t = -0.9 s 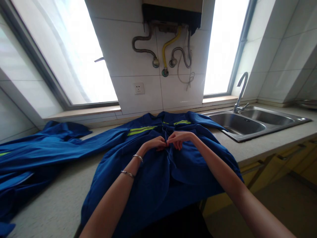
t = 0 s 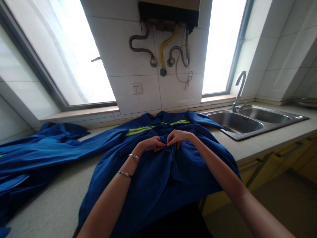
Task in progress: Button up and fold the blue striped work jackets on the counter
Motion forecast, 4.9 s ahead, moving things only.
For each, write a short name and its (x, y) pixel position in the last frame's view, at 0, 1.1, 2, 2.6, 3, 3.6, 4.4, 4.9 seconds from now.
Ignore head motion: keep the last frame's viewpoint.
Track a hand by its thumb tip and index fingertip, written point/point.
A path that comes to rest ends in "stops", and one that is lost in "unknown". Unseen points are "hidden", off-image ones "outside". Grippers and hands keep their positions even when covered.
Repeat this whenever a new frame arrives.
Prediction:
right hand: (168, 147)/(168, 145) (166, 147)/(167, 146) (166, 149)/(168, 148) (166, 148)/(167, 146) (166, 147)/(166, 146) (165, 146)/(163, 143) (171, 134)/(172, 131) (173, 134)/(174, 132)

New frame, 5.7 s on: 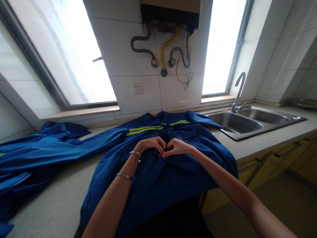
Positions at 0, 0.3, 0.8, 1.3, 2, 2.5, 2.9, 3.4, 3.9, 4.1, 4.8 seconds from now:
left hand: (163, 154)/(163, 154) (163, 153)/(163, 153) (163, 153)/(164, 153) (163, 154)/(163, 153) (169, 147)/(169, 146) (169, 147)/(170, 148) (168, 146)/(169, 147) (171, 146)/(169, 150) (171, 146)/(169, 148) (171, 146)/(169, 147) (167, 151)/(168, 152)
right hand: (164, 156)/(172, 154) (166, 159)/(168, 156) (167, 161)/(165, 154) (167, 158)/(168, 157) (170, 143)/(174, 145) (170, 144)/(174, 145) (171, 151)/(174, 148) (171, 152)/(173, 149) (171, 153)/(172, 148) (170, 152)/(171, 148) (170, 155)/(169, 149)

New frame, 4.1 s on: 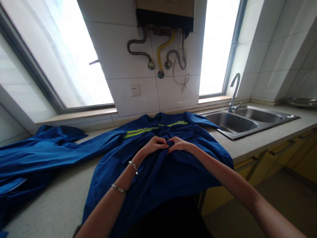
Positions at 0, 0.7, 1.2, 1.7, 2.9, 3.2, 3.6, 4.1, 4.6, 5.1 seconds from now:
left hand: (168, 147)/(167, 149) (165, 152)/(165, 153) (166, 151)/(167, 151) (165, 145)/(164, 146) (168, 149)/(165, 152) (168, 147)/(166, 148) (168, 144)/(167, 145) (169, 142)/(167, 146) (167, 141)/(167, 144) (157, 135)/(157, 134)
right hand: (168, 153)/(168, 149) (168, 156)/(167, 150) (169, 156)/(173, 152) (166, 149)/(165, 147) (166, 153)/(171, 152) (167, 151)/(167, 149) (167, 149)/(167, 145) (166, 150)/(166, 146) (167, 147)/(168, 144) (170, 146)/(168, 145)

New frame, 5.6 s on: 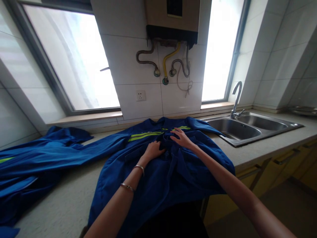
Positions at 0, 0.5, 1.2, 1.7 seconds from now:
blue work jacket with yellow stripes: (163, 165) (163, 174) (165, 176) (170, 177)
left hand: (166, 149)/(162, 145) (168, 168)/(165, 171) (165, 160)/(171, 169) (165, 157)/(170, 163)

